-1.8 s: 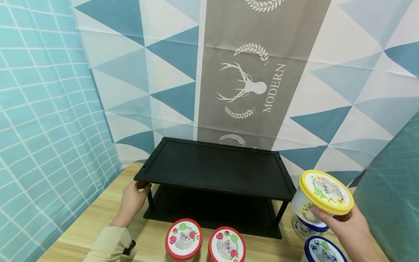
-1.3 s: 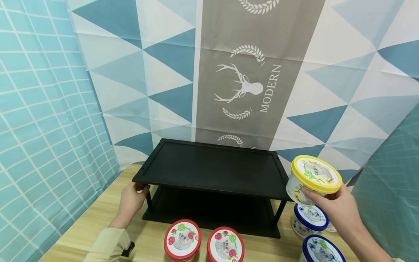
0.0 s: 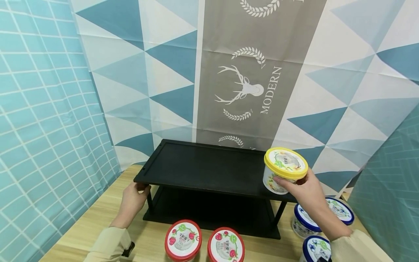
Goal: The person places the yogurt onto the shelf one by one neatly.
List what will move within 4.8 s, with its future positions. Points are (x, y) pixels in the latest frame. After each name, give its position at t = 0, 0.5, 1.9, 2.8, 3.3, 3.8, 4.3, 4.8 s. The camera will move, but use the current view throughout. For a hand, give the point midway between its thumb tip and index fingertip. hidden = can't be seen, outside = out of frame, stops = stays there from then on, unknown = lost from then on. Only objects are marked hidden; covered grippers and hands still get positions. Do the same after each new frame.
yellow-lidded yogurt cup: (284, 169) (276, 167) (253, 165) (238, 166) (232, 166) (223, 164) (214, 163) (209, 163)
right hand: (280, 170) (272, 167) (249, 166) (235, 167) (229, 167) (220, 165) (211, 164) (205, 163)

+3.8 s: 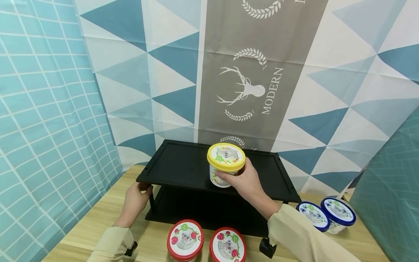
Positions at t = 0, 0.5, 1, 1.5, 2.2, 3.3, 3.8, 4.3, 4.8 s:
yellow-lidded yogurt cup: (225, 164) (216, 163) (211, 162) (207, 162) (201, 162) (193, 161) (183, 159) (179, 157) (173, 157)
right hand: (222, 165) (213, 164) (207, 163) (203, 162) (198, 162) (188, 161) (180, 158) (175, 156) (168, 156)

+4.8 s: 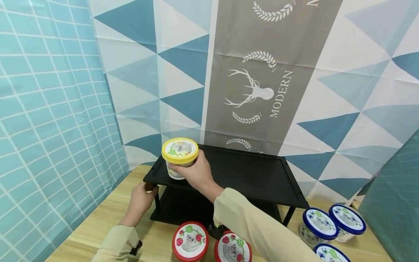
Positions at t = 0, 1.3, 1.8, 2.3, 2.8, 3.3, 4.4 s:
yellow-lidded yogurt cup: (180, 158) (170, 156) stops
right hand: (176, 157) (166, 155) (165, 156) (164, 157) (164, 157) (168, 159) (203, 168)

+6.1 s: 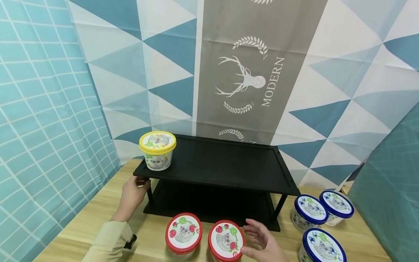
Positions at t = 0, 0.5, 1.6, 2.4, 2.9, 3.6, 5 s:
red-lidded yogurt cup: (227, 242) (226, 242) (238, 234) (274, 212) (272, 209) (260, 204) (236, 198)
right hand: (243, 231) (233, 247) (235, 236) (273, 213) (271, 210) (258, 204) (233, 198)

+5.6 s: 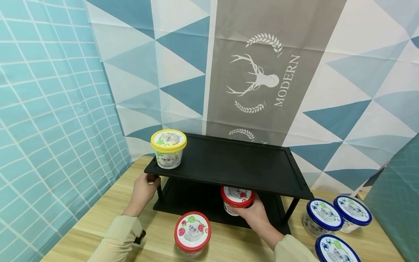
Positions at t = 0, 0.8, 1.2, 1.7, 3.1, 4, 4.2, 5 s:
red-lidded yogurt cup: (237, 198) (224, 196) (219, 195) (217, 195) (220, 197) (217, 197) (217, 197) (213, 196)
right hand: (234, 196) (221, 195) (216, 195) (214, 195) (217, 198) (215, 198) (214, 198) (210, 197)

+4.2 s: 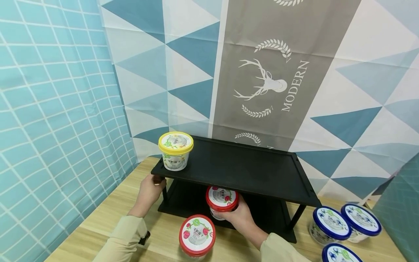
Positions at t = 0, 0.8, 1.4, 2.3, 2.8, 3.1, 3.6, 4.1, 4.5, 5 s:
red-lidded yogurt cup: (222, 200) (218, 199) (214, 197) (204, 195) (197, 194) (193, 195) (188, 193) (185, 193) stops
right hand: (219, 201) (215, 200) (210, 197) (200, 195) (193, 194) (190, 194) (185, 193) (181, 192) stops

